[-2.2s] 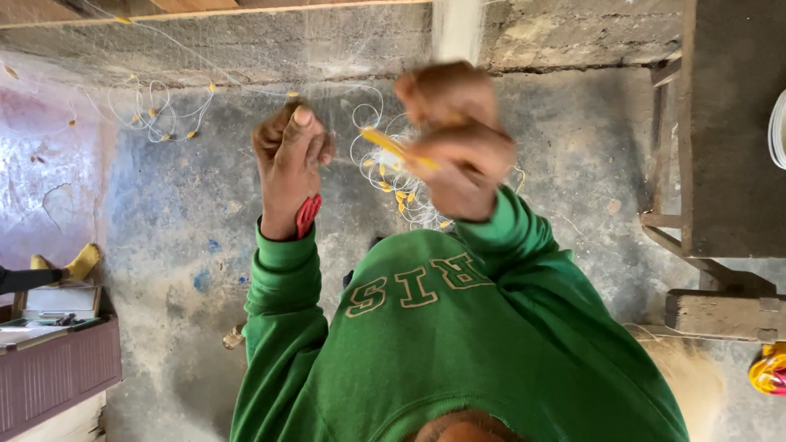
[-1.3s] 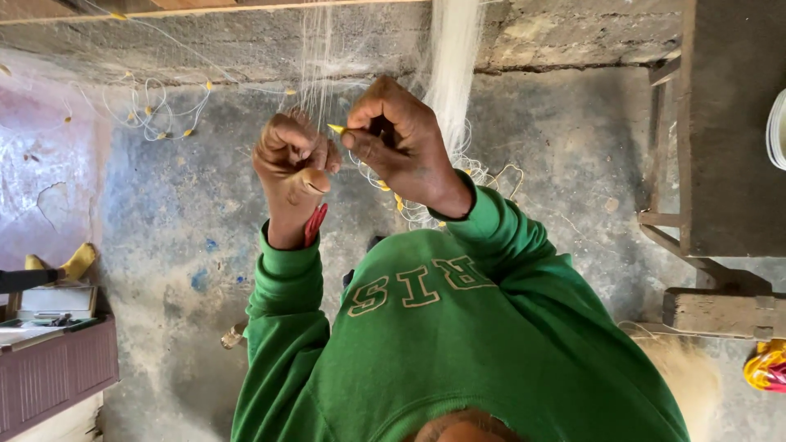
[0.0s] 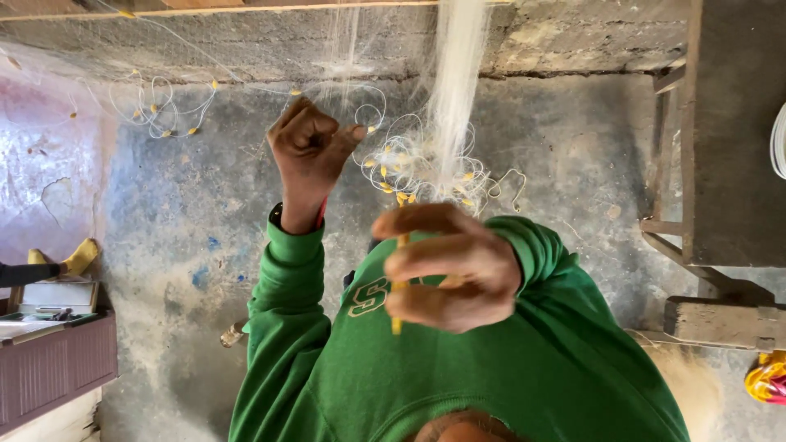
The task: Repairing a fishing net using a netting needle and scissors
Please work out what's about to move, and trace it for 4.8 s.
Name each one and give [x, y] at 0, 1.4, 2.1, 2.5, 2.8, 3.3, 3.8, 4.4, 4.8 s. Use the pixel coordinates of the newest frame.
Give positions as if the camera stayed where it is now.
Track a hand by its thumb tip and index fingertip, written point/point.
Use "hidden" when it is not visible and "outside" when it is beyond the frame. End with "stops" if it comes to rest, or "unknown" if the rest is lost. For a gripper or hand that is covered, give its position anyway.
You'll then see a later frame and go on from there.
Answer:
yellow netting needle: [399, 273] [533, 189] [387, 198] [346, 159] [317, 156] [244, 142] [180, 127] [169, 137] [183, 143]
red-handled scissors: [322, 215] [322, 215] [322, 215] [383, 224] [355, 222] [361, 248] [367, 274] [389, 233] [329, 179]
white nylon fishing net: [341, 55] [345, 79] [412, 97] [380, 82] [348, 81] [281, 67] [236, 41] [221, 46] [234, 45]
left hand: [356, 124]/[326, 150] [354, 138]/[349, 144] [366, 190]/[426, 161] [313, 146]/[367, 138] [288, 137]/[334, 128] [215, 122]/[262, 122] [161, 108]/[211, 142] [138, 121]/[193, 164] [155, 132]/[215, 164]
right hand: [393, 296]/[406, 292] [563, 221]/[564, 189] [411, 203]/[413, 192] [386, 283]/[371, 280] [361, 273]/[346, 262] [310, 206]/[314, 209] [390, 263]/[363, 265] [394, 234]/[372, 233] [332, 193]/[312, 171]

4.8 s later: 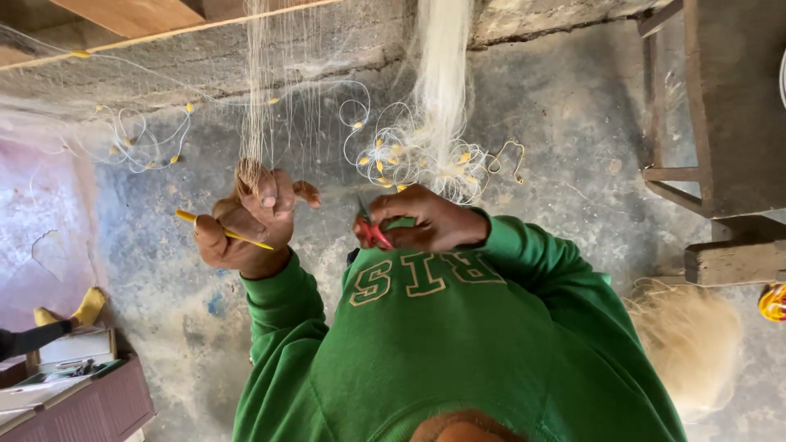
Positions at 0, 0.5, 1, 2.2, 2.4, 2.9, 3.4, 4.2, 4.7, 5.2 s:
yellow netting needle: [226, 231] [241, 230] [241, 231] [237, 230] [225, 220] [147, 170] [216, 216] [423, 269] [377, 243] [357, 248]
red-handled scissors: [370, 226] [350, 197] [345, 186] [346, 164] [361, 173] [331, 276] [329, 238] [373, 262] [400, 277] [400, 277]
white nylon fishing net: [257, 117] [269, 117] [269, 116] [268, 121] [253, 116] [144, 56] [221, 97] [442, 167] [394, 141] [371, 136]
left hand: [197, 228]/[261, 243] [214, 228]/[280, 240] [214, 228]/[282, 243] [210, 224]/[275, 244] [197, 211]/[256, 233] [100, 147]/[149, 177] [170, 190]/[216, 217] [381, 243]/[437, 269] [338, 215]/[387, 242] [319, 236]/[378, 230]
right hand: [377, 241]/[357, 227] [363, 233]/[347, 194] [355, 218]/[345, 178] [357, 174]/[347, 154] [368, 186]/[360, 167] [351, 273]/[335, 268] [350, 243]/[337, 237] [456, 326]/[446, 314] [442, 331]/[425, 326] [387, 268]/[382, 250]

